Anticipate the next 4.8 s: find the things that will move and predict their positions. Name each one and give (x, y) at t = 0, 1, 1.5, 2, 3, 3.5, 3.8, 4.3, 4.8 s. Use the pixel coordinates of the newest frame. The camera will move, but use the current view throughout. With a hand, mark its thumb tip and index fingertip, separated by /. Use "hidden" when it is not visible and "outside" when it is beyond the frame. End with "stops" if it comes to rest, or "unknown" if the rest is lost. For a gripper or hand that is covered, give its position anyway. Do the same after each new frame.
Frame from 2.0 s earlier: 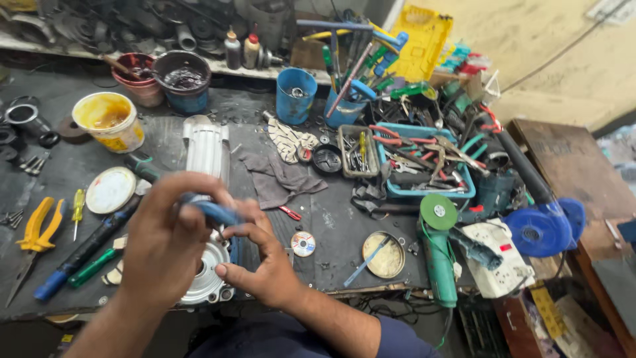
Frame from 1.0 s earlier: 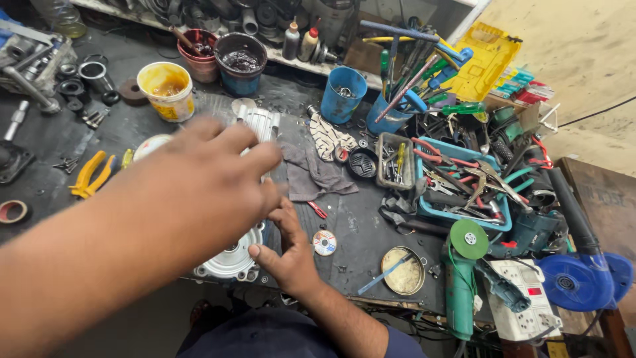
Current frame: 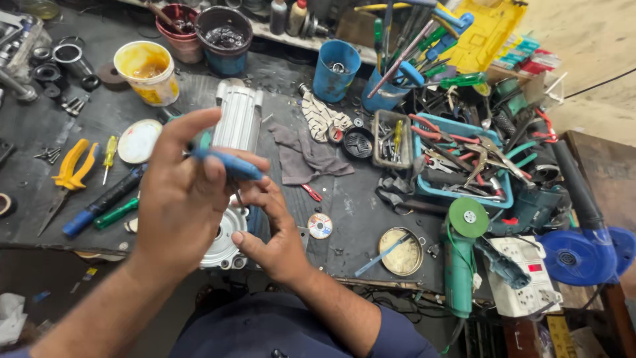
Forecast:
blue T-handle hex key: (229, 164) (229, 173) (234, 158) (239, 142) (225, 141) (233, 139) (241, 139) (232, 174) (252, 129)
silver and blue demolition hammer: (229, 194) (224, 197) (229, 204) (228, 192) (223, 182) (223, 182) (223, 182) (226, 170) (226, 181)
left hand: (210, 151)/(224, 106) (201, 153)/(234, 126) (236, 187)/(280, 147) (248, 191)/(270, 152) (257, 208)/(253, 171) (260, 204)/(262, 167) (245, 196)/(253, 164) (244, 186)/(257, 129) (212, 170)/(281, 116)
right hand: (233, 236)/(241, 197) (265, 267)/(253, 212) (274, 277)/(251, 217) (270, 284)/(249, 220) (284, 277)/(276, 197) (247, 325)/(253, 234) (234, 299)/(284, 196) (223, 266)/(243, 190) (224, 269)/(282, 187)

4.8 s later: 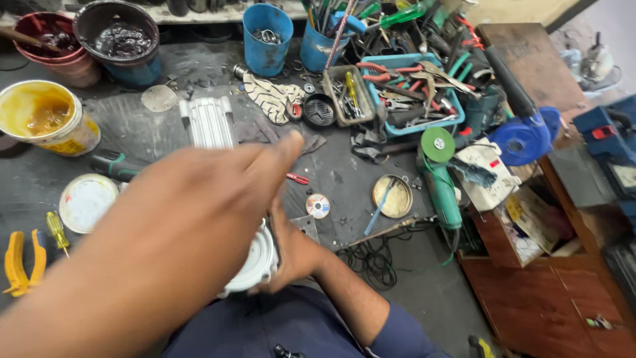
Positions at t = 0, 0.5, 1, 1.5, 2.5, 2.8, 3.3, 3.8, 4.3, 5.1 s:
blue T-handle hex key: (265, 163) (251, 115) (259, 131) (240, 185) (192, 323) outside (217, 341) (224, 349) (231, 357) (207, 317)
silver and blue demolition hammer: (234, 214) (214, 219) (216, 209) (219, 222) (233, 227) (231, 225) stops
left hand: (240, 220)/(287, 136) (254, 115)/(223, 124) (267, 119)/(239, 127) (262, 183)/(242, 188) (196, 334)/(171, 299) outside/(159, 350) (226, 351)/(240, 357) (216, 349)/(236, 281) (224, 322)/(249, 281) (214, 296)/(226, 263)
right hand: (260, 290)/(277, 188) (236, 275)/(258, 171) (244, 277)/(256, 175) (256, 295)/(244, 209) (266, 306)/(264, 192) (255, 297)/(257, 190) stops

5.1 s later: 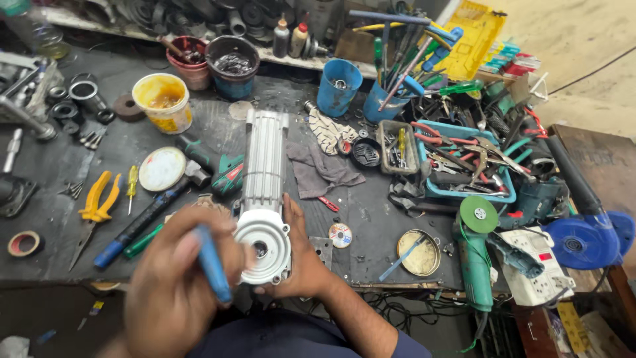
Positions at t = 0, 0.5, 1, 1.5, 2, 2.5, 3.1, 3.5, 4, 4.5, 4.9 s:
blue T-handle hex key: (213, 265) (218, 267) (224, 269) (236, 306) (201, 265) (236, 293) (240, 244) (211, 267) (203, 281) (281, 267) (246, 280)
silver and blue demolition hammer: (261, 207) (262, 206) (262, 206) (261, 209) (258, 205) (258, 205) (249, 209) (244, 212) (239, 217) stops
left hand: (225, 247)/(244, 230) (248, 300)/(258, 277) (230, 261)/(223, 224) (222, 288)/(258, 276) (245, 274)/(239, 202) (222, 281)/(243, 264) (245, 287)/(247, 275) (243, 286)/(249, 270) (239, 294)/(251, 277) (240, 298)/(242, 285) (242, 300)/(242, 286)
right hand: (259, 293)/(292, 196) (258, 291)/(291, 195) (256, 289)/(290, 195) (259, 294)/(291, 198) (292, 300)/(286, 201) (234, 250)/(177, 300) (225, 265)/(291, 277) (256, 286)/(195, 247) (219, 298)/(206, 246) (281, 290)/(329, 288) (231, 311)/(292, 288)

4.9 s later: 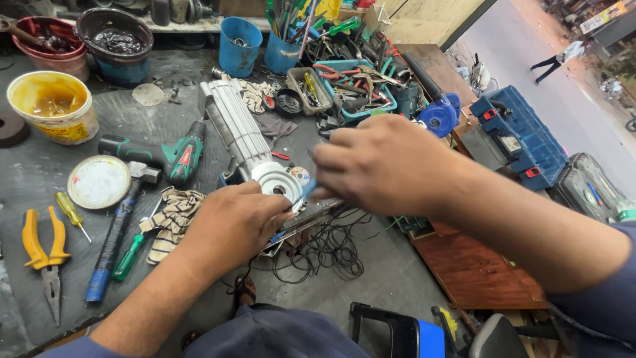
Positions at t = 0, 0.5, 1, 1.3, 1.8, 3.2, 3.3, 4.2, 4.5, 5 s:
blue T-handle hex key: (310, 186) (306, 179) (306, 189) (306, 182) (301, 199) (285, 159) (284, 156) hidden hidden hidden
silver and blue demolition hammer: (256, 162) (258, 163) (259, 162) (258, 163) (261, 163) (245, 167) (246, 165) (247, 162) (248, 161) (251, 166)
left hand: (289, 220)/(283, 212) (284, 220)/(283, 210) (278, 221)/(280, 212) (272, 219)/(279, 211) (267, 217)/(275, 212) (266, 171)/(275, 206) (280, 145)/(295, 161) (249, 84)/(247, 64) (263, 78)/(251, 60) (281, 80)/(267, 60)
right hand: (316, 203)/(339, 178) (311, 157)/(341, 173) (314, 196)/(321, 174) (302, 176)/(312, 165) (292, 178)/(334, 199) (260, 233)/(257, 176) (256, 228)/(256, 171) (241, 185)/(235, 156) (243, 183)/(237, 152) (244, 183)/(240, 149)

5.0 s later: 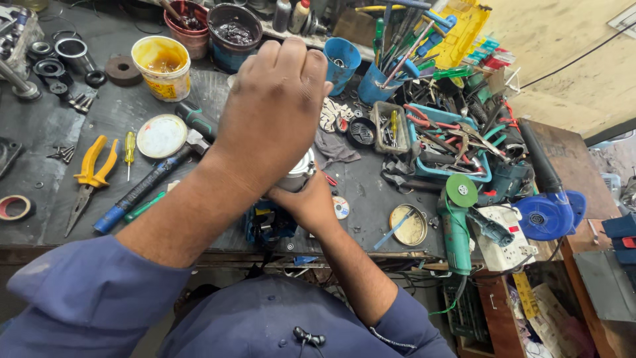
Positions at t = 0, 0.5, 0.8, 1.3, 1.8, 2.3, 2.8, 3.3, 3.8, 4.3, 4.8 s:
blue T-handle hex key: hidden (330, 107) (279, 55) (262, 62) (275, 92) (276, 97) (276, 102) (277, 108) (319, 126) (346, 101) (296, 129)
silver and blue demolition hammer: (282, 177) (279, 169) (282, 155) (281, 152) (282, 154) (277, 168) (283, 196) (287, 193) (295, 191) (300, 188) (300, 185)
left hand: (328, 92)/(316, 64) (353, 123)/(341, 113) (291, 71)/(291, 47) (269, 80)/(278, 43) (301, 79)/(313, 66) (256, 115)/(287, 123) (268, 172)/(315, 158) (281, 135)/(282, 127) (323, 127)/(329, 112) (345, 92)/(365, 94) (322, 124)/(332, 103)
right hand: (264, 190)/(279, 156) (266, 197)/(276, 170) (274, 195)/(282, 167) (274, 195)/(283, 165) (271, 201)/(283, 168) (255, 235)/(288, 184) (260, 252)/(291, 202) (261, 251)/(295, 201) (288, 228)/(313, 197) (297, 221)/(313, 195) (291, 220)/(313, 192)

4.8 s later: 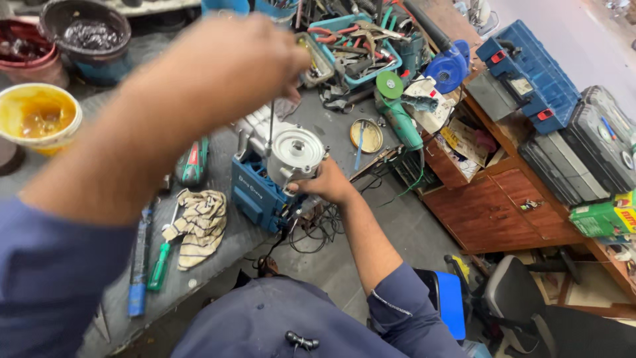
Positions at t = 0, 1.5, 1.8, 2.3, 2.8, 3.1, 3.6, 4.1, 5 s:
blue T-handle hex key: (272, 111) (272, 112) (289, 98) (290, 97) (278, 136) (299, 107) (298, 136) (276, 75) hidden
silver and blue demolition hammer: (273, 154) (269, 158) (270, 161) (272, 164) (268, 166) (262, 158) (258, 153) stops
left hand: (295, 95)/(290, 70) (264, 127)/(277, 111) (303, 101)/(319, 83) (270, 134)/(288, 119) (261, 153)/(281, 136) (320, 116)/(335, 101) (264, 155)/(289, 97) (299, 62)/(286, 58) (326, 51)/(308, 61)
right hand: (287, 187)/(286, 153) (284, 208)/(278, 163) (290, 205)/(286, 157) (288, 208)/(287, 161) (284, 217)/(279, 164) (284, 221)/(277, 169) (282, 216)/(268, 157) (292, 182)/(267, 142) (283, 188)/(295, 143)

